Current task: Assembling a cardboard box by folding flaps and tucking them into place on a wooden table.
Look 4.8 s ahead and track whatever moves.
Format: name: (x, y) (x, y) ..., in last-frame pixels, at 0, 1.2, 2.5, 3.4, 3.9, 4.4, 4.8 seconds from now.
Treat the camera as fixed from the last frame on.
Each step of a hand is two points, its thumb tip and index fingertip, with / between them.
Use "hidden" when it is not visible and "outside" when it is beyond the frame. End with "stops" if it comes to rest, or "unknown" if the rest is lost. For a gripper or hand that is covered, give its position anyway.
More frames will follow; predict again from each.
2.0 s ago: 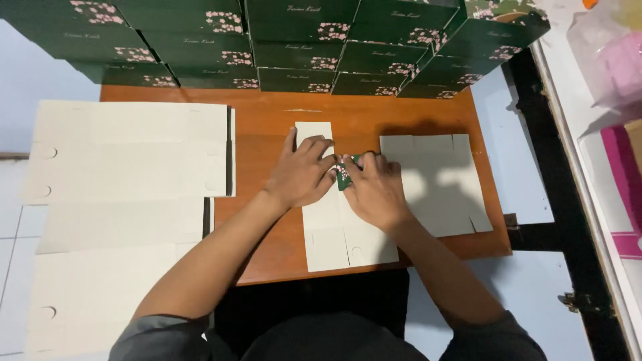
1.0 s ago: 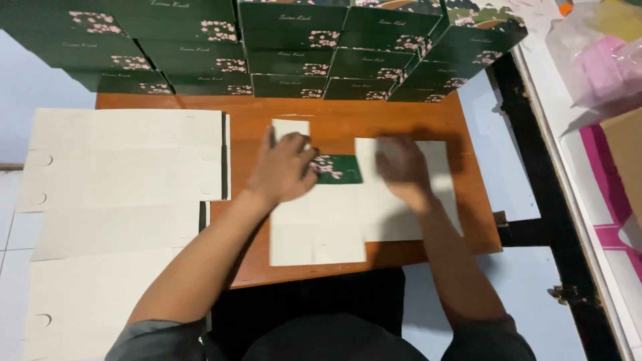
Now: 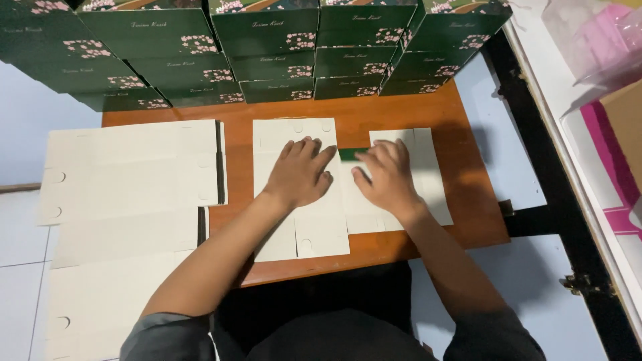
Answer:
left hand: (328, 174)/(332, 151) (334, 188)/(331, 170) (374, 154)/(351, 133) (373, 147)/(351, 133) (378, 146)/(352, 134) (374, 142)/(354, 132) (409, 188)/(401, 185)
right hand: (354, 170)/(358, 156) (395, 168)/(395, 151) (414, 184)/(416, 185) (392, 170)/(396, 156) (390, 173)/(385, 156) (388, 174)/(385, 154) (425, 160)/(428, 139)

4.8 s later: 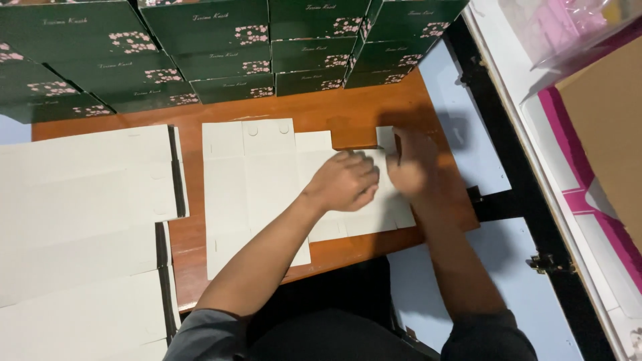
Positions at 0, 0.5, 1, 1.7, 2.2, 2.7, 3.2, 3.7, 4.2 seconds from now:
green and white cardboard box blank: (303, 194) (302, 192) (303, 190) (302, 191) (319, 182) (309, 173) (320, 176) stops
left hand: (379, 187)/(371, 182) (365, 177)/(367, 154) (364, 176)/(366, 155) (362, 177)/(364, 150) (225, 146)/(215, 131) (211, 141)/(208, 120) (224, 148)/(220, 132) (267, 166)/(256, 130) (255, 175)/(243, 147)
right hand: (394, 154)/(395, 132) (402, 151)/(391, 136) (387, 173)/(385, 148) (367, 167)/(385, 145) (394, 134)/(398, 126) (340, 134)/(361, 99) (305, 161)/(306, 129) (311, 154)/(312, 135) (272, 155)/(257, 136)

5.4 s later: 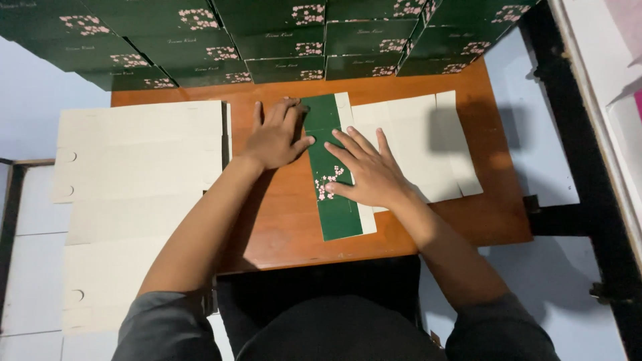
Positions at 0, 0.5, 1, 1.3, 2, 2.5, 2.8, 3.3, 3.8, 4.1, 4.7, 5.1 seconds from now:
green and white cardboard box blank: (371, 160) (372, 161) (362, 171) (343, 173) (336, 175) (378, 177) (376, 176) stops
left hand: (314, 138)/(303, 113) (324, 194)/(300, 139) (304, 199)/(301, 145) (305, 187)/(282, 154) (272, 174)/(279, 145) (357, 213)/(364, 178) (357, 214)/(359, 179) (340, 179)/(340, 143) (324, 245)/(324, 207) (336, 189)/(328, 170) (327, 231)/(328, 201) (326, 233)/(329, 202)
right hand: (327, 187)/(327, 145) (326, 185)/(327, 146) (343, 174)/(341, 149) (341, 181)/(351, 136) (343, 219)/(350, 144) (457, 124)/(453, 115) (365, 170)/(371, 139) (363, 167)/(370, 136) (363, 167)/(369, 134) (362, 168)/(369, 134) (362, 168)/(368, 135) (367, 164)/(379, 134)

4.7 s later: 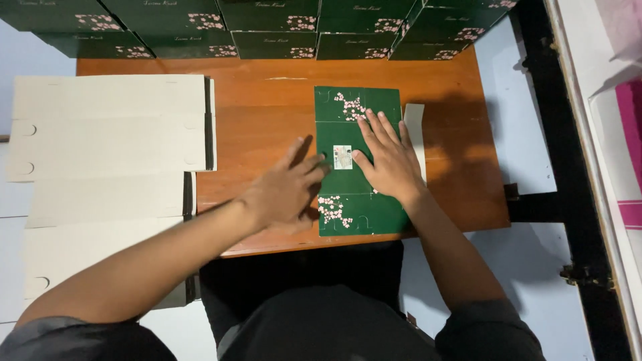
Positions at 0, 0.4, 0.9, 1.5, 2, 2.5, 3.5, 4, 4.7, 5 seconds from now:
green and white cardboard box blank: (363, 161) (364, 163) (377, 157) (328, 165) (338, 154) (326, 152) (315, 154) (313, 154) stops
left hand: (316, 216)/(317, 186) (315, 218)/(318, 187) (354, 216)/(355, 172) (305, 177)/(307, 136) (360, 151)/(357, 118) (351, 127)/(356, 108) (336, 122)/(338, 99) (336, 123)/(338, 100) (289, 97)/(292, 72) (280, 92)/(282, 74)
right hand: (352, 153)/(359, 119) (357, 149)/(371, 118) (377, 156)/(406, 120) (425, 130)/(456, 115) (424, 150)/(450, 135) (413, 122)/(390, 113) (370, 137)/(367, 114) (367, 164)/(366, 135) (376, 176)/(375, 164) (301, 167)/(324, 121)

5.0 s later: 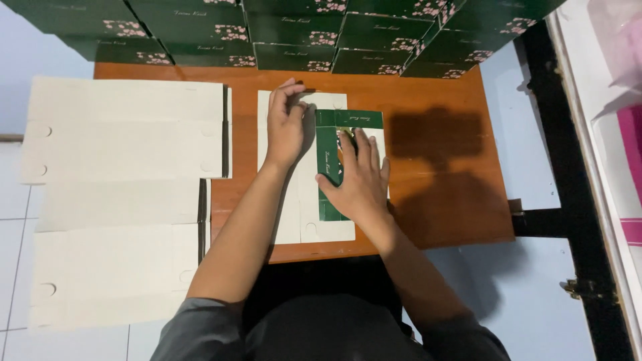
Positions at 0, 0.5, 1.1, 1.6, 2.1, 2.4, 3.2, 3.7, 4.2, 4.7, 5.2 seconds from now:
green and white cardboard box blank: (326, 166) (350, 165) (350, 167) (350, 167) (350, 171) (356, 184) (341, 145) (338, 140) (344, 137) (342, 124) (338, 119)
left hand: (301, 105)/(304, 88) (339, 130)/(344, 115) (348, 137)/(349, 124) (346, 140)/(348, 125) (347, 148)/(347, 133) (329, 213)/(321, 171) (273, 225)/(252, 193) (284, 245)/(261, 198) (296, 232)/(282, 186) (304, 164)/(306, 127) (392, 157)/(397, 115)
right hand: (318, 179)/(342, 135) (440, 171)/(447, 141) (426, 154)/(425, 137) (407, 156)/(425, 133) (430, 149)/(438, 135) (429, 88)/(426, 88) (420, 200)/(425, 196) (400, 217)/(407, 202) (386, 205)/(399, 182) (389, 156)/(393, 141) (382, 139)/(381, 132)

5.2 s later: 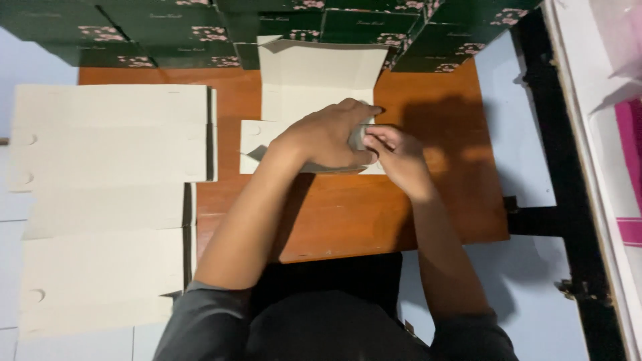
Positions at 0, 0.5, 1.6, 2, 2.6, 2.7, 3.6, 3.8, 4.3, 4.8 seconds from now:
green and white cardboard box blank: (317, 118) (316, 114) (308, 109) (307, 106) (308, 107) (315, 116) (324, 187) (324, 187) (329, 191) (326, 193)
left hand: (369, 158)/(376, 113) (370, 157)/(369, 127) (368, 137)/(362, 125) (366, 140)/(360, 125) (370, 121)/(358, 99) (384, 131)/(353, 108) (323, 235)/(331, 200) (345, 236)/(333, 194) (364, 180)/(364, 156) (370, 156)/(353, 131)
right hand: (365, 137)/(364, 130) (393, 150)/(403, 145) (365, 153)/(375, 142) (371, 150)/(378, 141) (370, 157)/(378, 151) (387, 155)/(391, 157) (369, 100)/(368, 88) (414, 89)/(414, 85) (392, 144)/(386, 129) (376, 154)/(365, 143)

